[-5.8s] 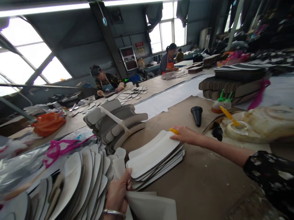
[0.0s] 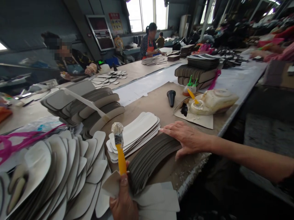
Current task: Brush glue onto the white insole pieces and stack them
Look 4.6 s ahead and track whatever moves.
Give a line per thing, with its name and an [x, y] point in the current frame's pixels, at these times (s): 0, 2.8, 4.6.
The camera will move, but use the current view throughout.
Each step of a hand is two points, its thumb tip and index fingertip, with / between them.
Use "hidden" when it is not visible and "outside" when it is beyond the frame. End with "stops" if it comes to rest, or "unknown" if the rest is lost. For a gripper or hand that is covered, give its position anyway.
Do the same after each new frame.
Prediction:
yellow-handled glue brush: [121, 154] [172, 160] [204, 98]
bunch of thin fabric strips: [140, 197] outside hidden
stack of white insole pieces: [154, 156] [161, 164] [161, 164]
left hand: [123, 173]/[123, 167] [126, 196]/[127, 198] unknown
right hand: [177, 159]/[162, 131] [177, 154]/[169, 152] [204, 100]/[200, 100]

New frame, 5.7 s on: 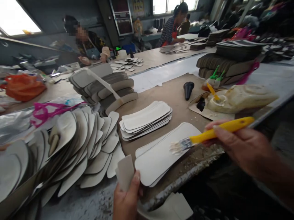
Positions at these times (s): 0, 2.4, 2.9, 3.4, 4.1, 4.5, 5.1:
yellow-handled glue brush: [209, 135] [190, 162] [215, 141] [181, 182] [179, 185] [177, 192] [207, 154]
bunch of thin fabric strips: [142, 199] [133, 191] [131, 186] [129, 181] outside outside outside
single thin fabric strip: hidden hidden hidden hidden hidden [157, 198] [197, 193]
right hand: [219, 127]/[208, 127] [190, 164]/[182, 162] [215, 143]/[208, 137] [187, 184]/[177, 181] [171, 194]/[165, 196] [162, 198]/[171, 208] [190, 143]/[193, 149]

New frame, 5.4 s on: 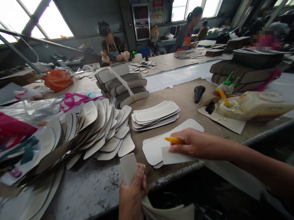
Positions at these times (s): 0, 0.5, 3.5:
yellow-handled glue brush: [175, 141] [153, 143] [213, 115]
bunch of thin fabric strips: [140, 191] [141, 176] [136, 165]
single thin fabric strip: [202, 160] [178, 149] [176, 144]
left hand: [146, 165]/[143, 168] [147, 155]/[144, 157] [148, 158]/[142, 160]
right hand: [170, 147]/[180, 151] [152, 149]/[155, 148] [196, 116]/[202, 122]

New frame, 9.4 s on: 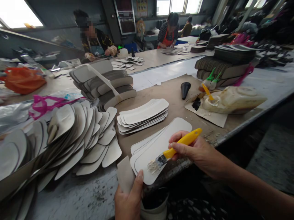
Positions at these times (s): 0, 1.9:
yellow-handled glue brush: [175, 151] [168, 156]
bunch of thin fabric strips: [136, 193] [129, 186]
left hand: [141, 171]/[138, 172] [136, 168]/[137, 184]
right hand: [172, 145]/[171, 144] [162, 155]/[162, 158]

